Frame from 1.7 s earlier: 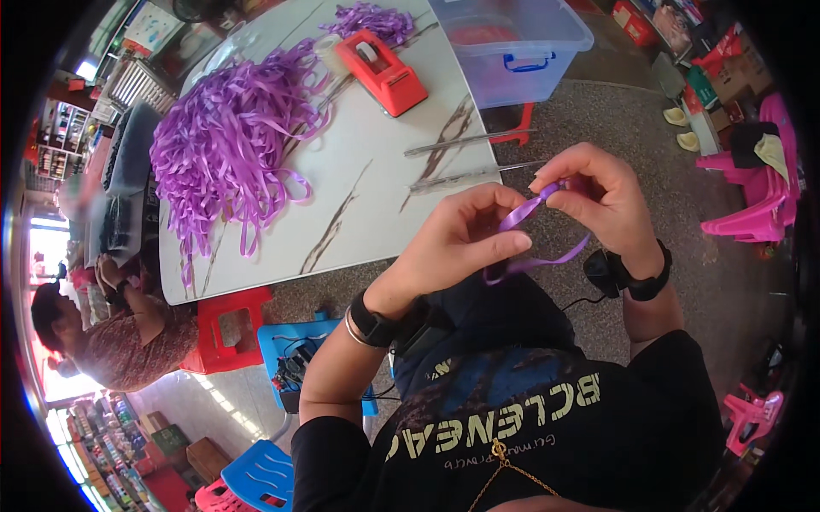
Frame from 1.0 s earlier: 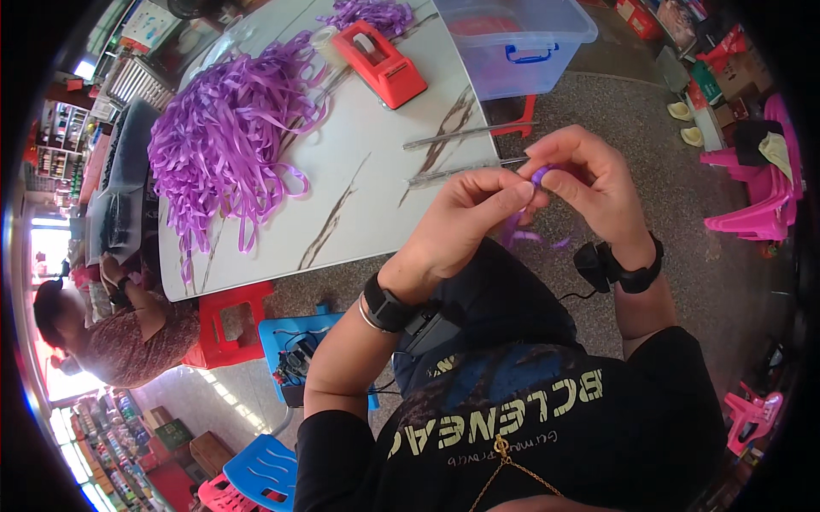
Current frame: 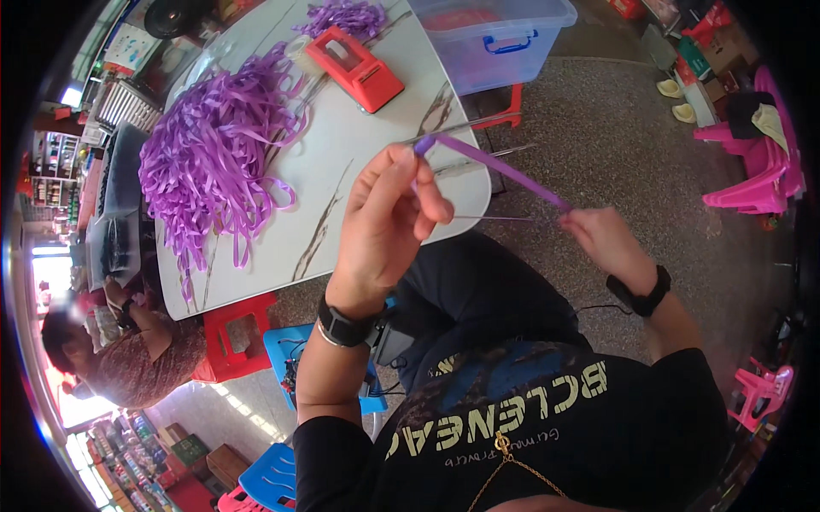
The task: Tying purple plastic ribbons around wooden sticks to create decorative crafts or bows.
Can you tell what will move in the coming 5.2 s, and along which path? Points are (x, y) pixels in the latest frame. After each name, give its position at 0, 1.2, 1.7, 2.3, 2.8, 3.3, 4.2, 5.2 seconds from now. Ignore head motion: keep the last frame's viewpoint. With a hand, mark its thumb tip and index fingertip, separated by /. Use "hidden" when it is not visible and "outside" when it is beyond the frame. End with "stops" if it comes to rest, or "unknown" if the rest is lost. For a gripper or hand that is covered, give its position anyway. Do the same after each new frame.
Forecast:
purple ribbon: (487, 160) (514, 219) (542, 187) (497, 142) (503, 163) (518, 230) (532, 239) (473, 90)
left hand: (396, 153)/(421, 177) (495, 229)/(495, 228) (512, 395)/(515, 359) (495, 139)/(492, 122) (490, 122)/(478, 123) (484, 115)/(471, 119) (485, 113)/(475, 113) (475, 112)/(470, 114)
right hand: (565, 231)/(565, 227) (525, 234)/(523, 243) (558, 140)/(557, 149) (497, 153)/(490, 154) (514, 202)/(507, 202) (544, 337)/(547, 329) (565, 366)/(553, 351) (444, 10)/(432, 29)

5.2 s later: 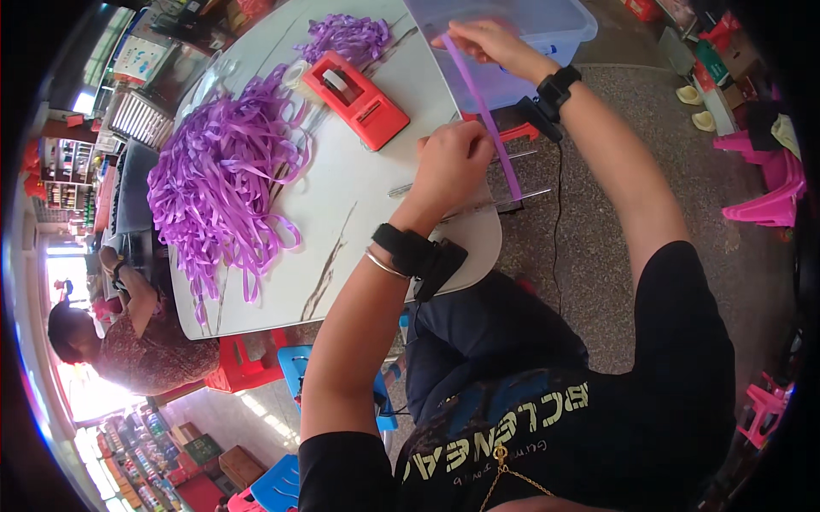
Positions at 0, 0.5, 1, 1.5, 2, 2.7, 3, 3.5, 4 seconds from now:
purple ribbon: (486, 118) (501, 178) (526, 232) (504, 149) (510, 176) (508, 174) (509, 176) (510, 177) (511, 183)
left hand: (487, 145)/(482, 145) (493, 149)/(485, 143) (501, 155)/(493, 153) (484, 136)/(482, 138) (503, 154)/(495, 150) (504, 225)/(525, 225) (485, 207)/(530, 206) (469, 197)/(529, 205) (462, 202)/(524, 208)
right hand: (451, 26)/(440, 47) (499, 180)/(496, 193) (556, 306)/(534, 299) (500, 94)/(482, 98) (517, 184)/(510, 187) (516, 201)/(512, 203) (523, 200)/(519, 204) (528, 203)/(527, 216) (368, 82)/(380, 84)

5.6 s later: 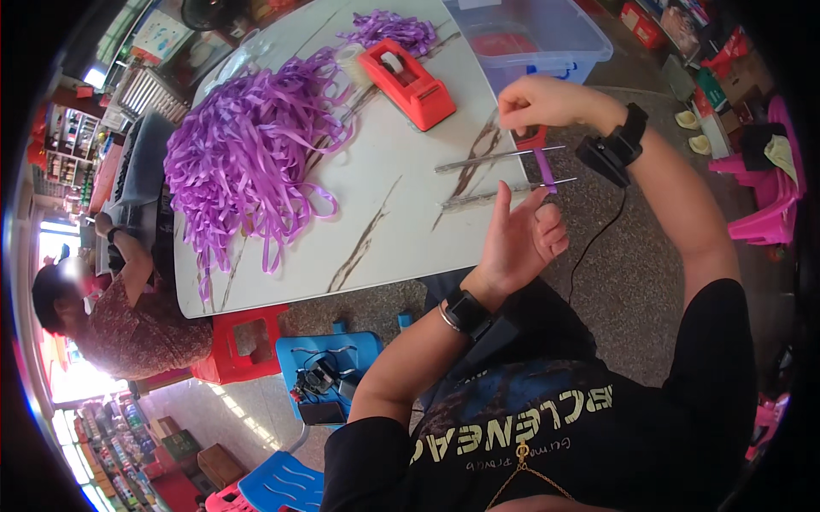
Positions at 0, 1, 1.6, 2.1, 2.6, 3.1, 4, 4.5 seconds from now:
right hand: (505, 127)/(511, 128) (548, 169)/(556, 149) (546, 148)/(535, 157) (533, 170)/(516, 164) (527, 167)/(519, 173) (552, 160)/(546, 170) (544, 169)/(537, 171) (533, 167)/(526, 176)

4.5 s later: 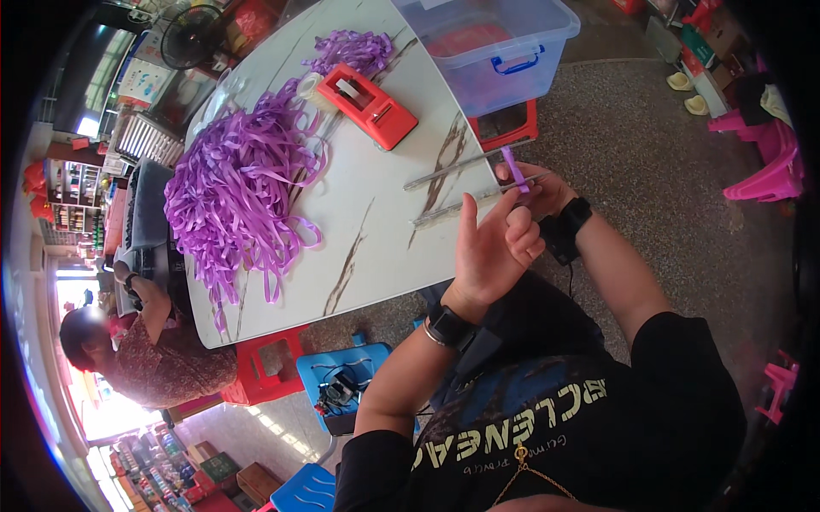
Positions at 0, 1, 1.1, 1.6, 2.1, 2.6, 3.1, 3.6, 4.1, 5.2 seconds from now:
purple ribbon: (515, 169) (511, 162) (510, 158) (517, 168) (516, 169) (514, 169) (517, 167) (589, 115) (357, 26) hidden
left hand: (466, 190)/(537, 189) (466, 189)/(531, 191) (467, 189)/(531, 191) (467, 190)/(530, 194) (465, 191)/(529, 193) (465, 191)/(531, 194) (468, 193)/(530, 187) (305, 233)/(349, 198) (299, 256)/(320, 223) (315, 242)/(335, 221)
right hand: (509, 164)/(503, 175) (509, 169)/(533, 164) (510, 166)/(532, 162) (525, 157)/(528, 160) (517, 166)/(508, 170) (511, 166)/(494, 167) (520, 145)/(504, 158) (584, 91)/(571, 96) (358, 20)/(364, 24) (440, 243)/(437, 239)

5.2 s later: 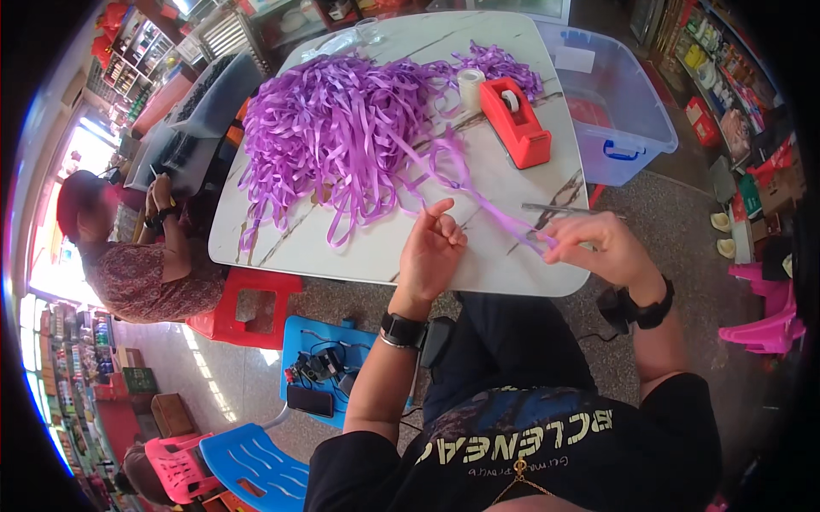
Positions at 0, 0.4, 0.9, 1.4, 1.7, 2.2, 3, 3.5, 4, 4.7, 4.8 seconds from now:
purple ribbon: (506, 220) (534, 246) (549, 253) (571, 234) (563, 235) (625, 231) (618, 286) (632, 292) (611, 297) (598, 313) (595, 316)
purple ribbon: (429, 156) (474, 161) (458, 169) (476, 197) (462, 191) (457, 189) (455, 168) stops
left hand: (421, 209)/(450, 200) (470, 196)/(465, 185) (476, 228)/(480, 215) (549, 262)/(549, 254) (505, 247)/(514, 208) (463, 210)/(447, 171) outside/(664, 505) (671, 507)/(669, 501) outside/(678, 496) (625, 360)/(645, 319) (615, 342)/(630, 292)
right hand: (562, 259)/(555, 256) (600, 310)/(590, 306) (620, 306)/(605, 300) (566, 276)/(569, 236) (572, 263)/(567, 258) (721, 230)/(708, 231) (647, 284)/(643, 286) (643, 287)/(639, 289) (638, 294)/(634, 291) (610, 316)/(600, 306) (604, 320)/(596, 310)

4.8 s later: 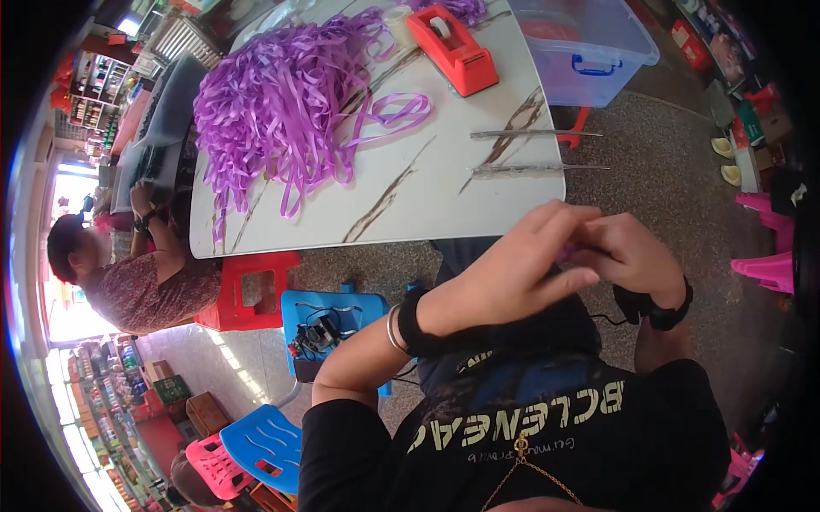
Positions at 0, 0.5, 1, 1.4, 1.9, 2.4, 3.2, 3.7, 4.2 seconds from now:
purple ribbon: (566, 253) (576, 252) (570, 245) (572, 236) (590, 229) (598, 213) (597, 221) (595, 181) (606, 211)
left hand: (591, 285)/(604, 222) (567, 261)/(567, 253) (559, 251)/(566, 245) (568, 222)/(580, 239) (582, 222)/(587, 228) (587, 220)/(585, 205) (592, 205)/(605, 219) (598, 182)/(603, 188) (615, 172)/(621, 187)
right hand: (581, 257)/(571, 246) (589, 258)/(589, 251) (586, 236)/(586, 237) (590, 210)/(593, 217) (600, 197)/(598, 203) (610, 182)/(619, 199) (612, 200)/(618, 198) (631, 192)/(620, 183) (594, 261)/(580, 261)

